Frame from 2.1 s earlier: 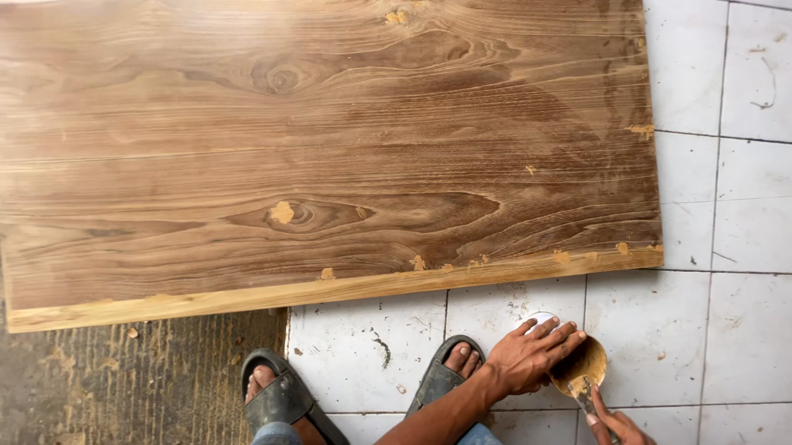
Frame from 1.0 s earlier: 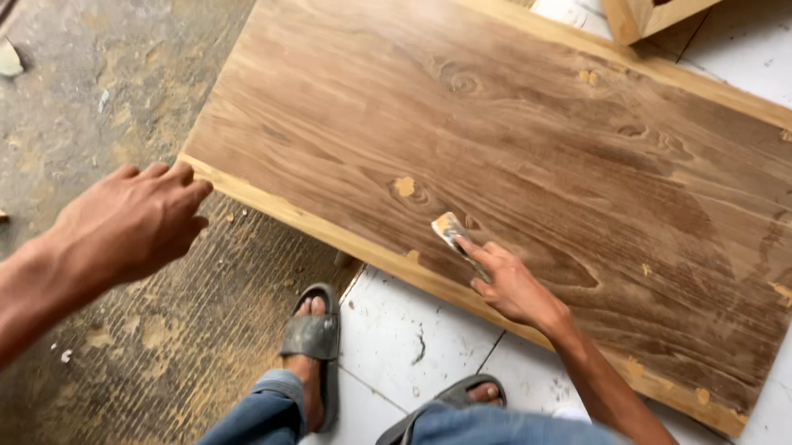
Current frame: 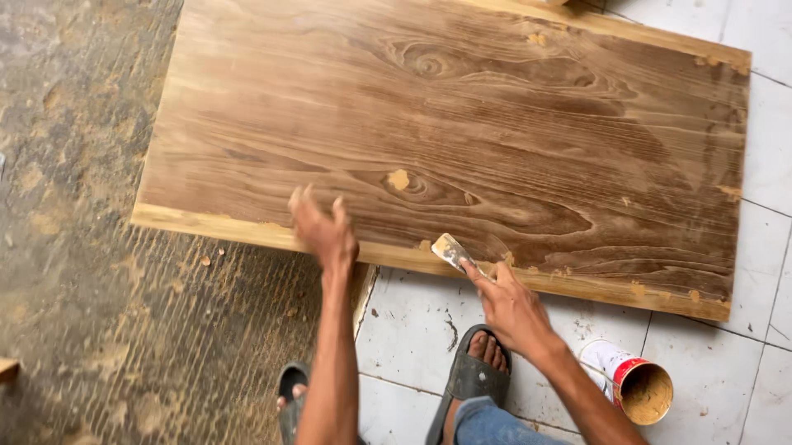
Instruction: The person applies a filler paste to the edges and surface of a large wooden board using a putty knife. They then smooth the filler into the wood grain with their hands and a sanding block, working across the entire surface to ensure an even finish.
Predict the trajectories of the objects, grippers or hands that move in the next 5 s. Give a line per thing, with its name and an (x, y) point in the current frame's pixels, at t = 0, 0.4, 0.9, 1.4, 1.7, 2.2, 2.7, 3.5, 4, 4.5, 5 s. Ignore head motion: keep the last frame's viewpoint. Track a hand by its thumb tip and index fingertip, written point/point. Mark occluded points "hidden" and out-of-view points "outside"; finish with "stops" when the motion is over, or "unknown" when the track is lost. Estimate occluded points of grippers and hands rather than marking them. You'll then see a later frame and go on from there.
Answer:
metal putty knife: (463, 261) (456, 262) (454, 260) (446, 260) (443, 258) (444, 263) (445, 268) (416, 206) stops
left hand: (345, 200)/(313, 185) (364, 245)/(321, 255) stops
right hand: (485, 289)/(467, 263) (474, 289)/(456, 267) (475, 286)/(455, 265) (464, 289)/(446, 263) (460, 289)/(442, 262) (462, 291)/(445, 264) (459, 299)/(443, 269) (426, 231)/(413, 208) (427, 236)/(416, 209) (424, 233)/(413, 206) (424, 227)/(412, 199)

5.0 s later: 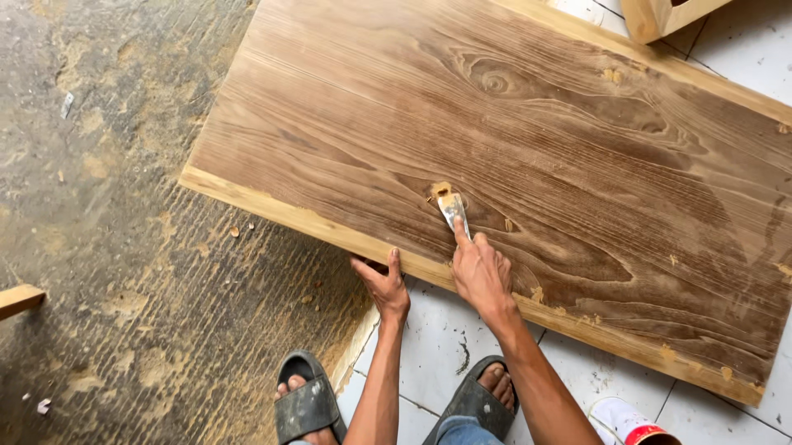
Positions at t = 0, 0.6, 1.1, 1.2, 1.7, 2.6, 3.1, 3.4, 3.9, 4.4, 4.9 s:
metal putty knife: (458, 220) (456, 214) (456, 220) (456, 216) (455, 210) (465, 217) (456, 207) (456, 208) (473, 217) (579, 293) (525, 279)
left hand: (394, 253)/(353, 252) (394, 252)/(353, 251) (396, 252)/(356, 251) (396, 253)/(354, 251) (395, 253)/(354, 250) (394, 253)/(351, 250) (393, 249)/(351, 247) (394, 250)/(351, 247) (397, 229)/(347, 215) (487, 286)/(483, 286) (479, 350)/(479, 333)
right hand: (464, 248)/(456, 216) (463, 245)/(454, 214) (463, 248)/(455, 218) (460, 248)/(453, 218) (459, 242)/(451, 211) (472, 248)/(456, 213) (466, 238)/(448, 204) (464, 244)/(445, 207) (475, 244)/(468, 213) (567, 318)/(579, 286) (522, 308)/(517, 272)

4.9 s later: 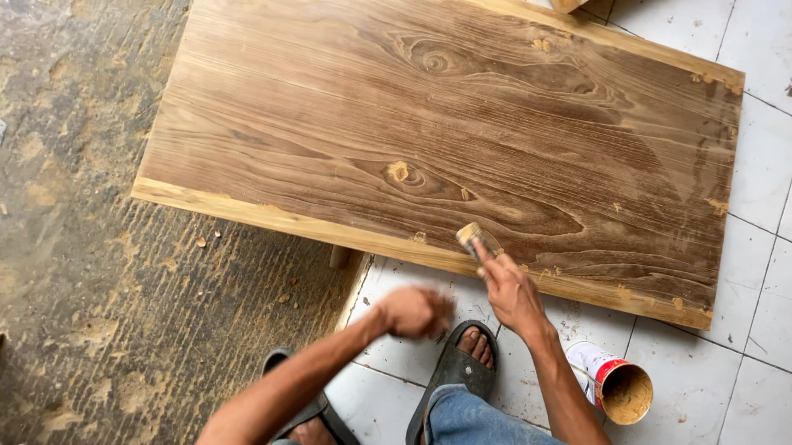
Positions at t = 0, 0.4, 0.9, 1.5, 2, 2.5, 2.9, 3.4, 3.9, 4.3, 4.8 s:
metal putty knife: (483, 250) (428, 250) (438, 250) (438, 245) (525, 282) (512, 290) (533, 286) (537, 267) (536, 263) (532, 262) (538, 257)
left hand: (449, 323)/(448, 308) (455, 361)/(462, 349) (458, 360)/(462, 348) (458, 362)/(462, 347) (458, 335)/(471, 321) (383, 230)/(388, 214) (343, 239)/(336, 225) stops
right hand: (483, 277)/(474, 244) (450, 263)/(422, 245) (461, 265)/(429, 246) (457, 261)/(429, 245) (525, 300)/(517, 278) (511, 313)/(507, 292) (538, 303)/(534, 279) (526, 264)/(543, 276) (522, 262)/(539, 274) (518, 259)/(536, 271) (523, 254)/(540, 270)

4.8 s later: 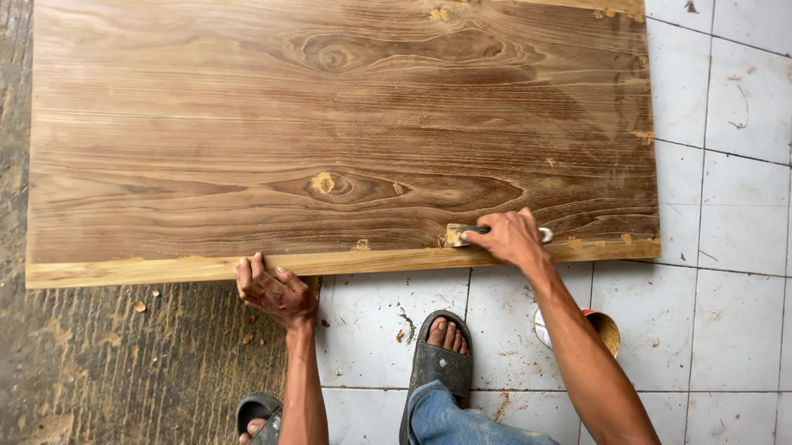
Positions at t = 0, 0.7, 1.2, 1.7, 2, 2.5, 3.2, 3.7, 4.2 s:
metal putty knife: (478, 234) (476, 242) (467, 249) (465, 244) (427, 263) (537, 315) (452, 259) (461, 253) (452, 248)
left hand: (279, 271)/(259, 255) (279, 270)/(261, 255) (279, 271)/(260, 256) (279, 271)/(260, 256) (285, 267)/(273, 252) (497, 314)/(489, 322) (442, 271)/(451, 256) (445, 258)/(456, 251) (440, 249)/(450, 243)
right hand: (462, 235)/(484, 245) (463, 240)/(486, 250) (451, 248)/(472, 257) (446, 249)/(465, 257) (426, 268)/(438, 275) (545, 299)/(542, 307) (443, 336)/(438, 328) (449, 334)/(441, 332) (452, 332)/(444, 329)

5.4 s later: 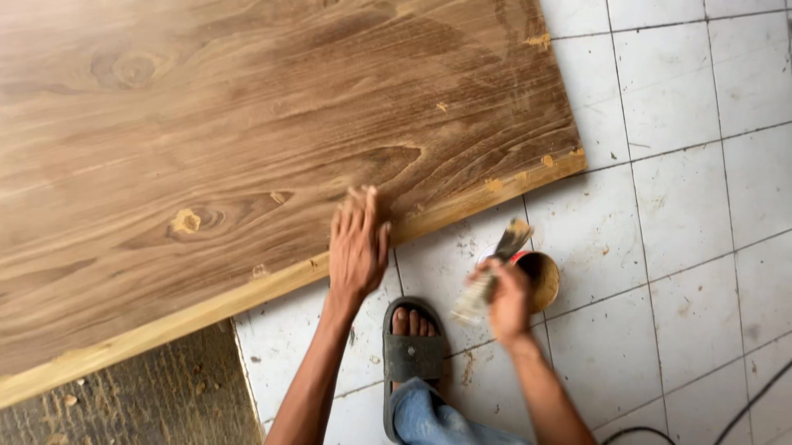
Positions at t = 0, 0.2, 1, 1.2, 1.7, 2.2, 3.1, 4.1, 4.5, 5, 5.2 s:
metal putty knife: (495, 265) (563, 256) (604, 236) (554, 197) (533, 178) (530, 181) (524, 184) (533, 183) (534, 182) (494, 211) (558, 236)
left hand: (393, 232)/(379, 193) (426, 266)/(434, 235) (378, 239)/(359, 206) (387, 244)/(373, 210) (383, 242)/(374, 209) (384, 241)/(375, 208) (382, 241)/(374, 207) (383, 241)/(375, 207) (383, 240)/(375, 206) (392, 234)/(384, 197) (468, 215)/(472, 180)
right hand: (491, 259)/(484, 265) (547, 259)/(550, 258) (604, 246)/(598, 255) (552, 197)/(559, 216) (512, 183)/(538, 193) (507, 179)/(531, 187) (504, 178)/(526, 190) (514, 183)/(544, 199) (507, 182)/(538, 204) (487, 214)/(496, 224) (554, 219)/(566, 200)

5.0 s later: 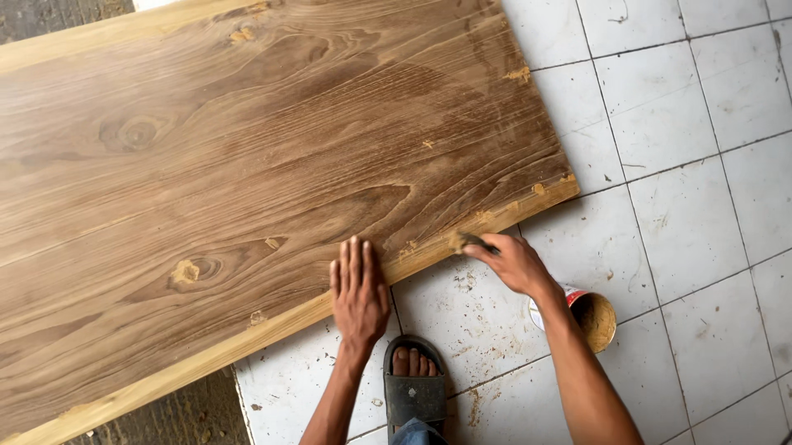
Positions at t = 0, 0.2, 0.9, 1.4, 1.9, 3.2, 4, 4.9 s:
metal putty knife: (479, 246) (544, 268) (497, 247) (500, 240) (528, 217) (546, 193) (521, 215) (530, 217)
left hand: (380, 276)/(369, 240) (455, 251)/(455, 217) (382, 292)/(384, 257) (384, 290)/(385, 256) stops
right hand: (471, 250)/(483, 258) (537, 252)/(549, 231) (498, 232)/(516, 213) (505, 227)/(515, 210) (531, 205)/(535, 193) (544, 191)/(552, 174) (522, 211)/(532, 190) (533, 199)/(534, 189)

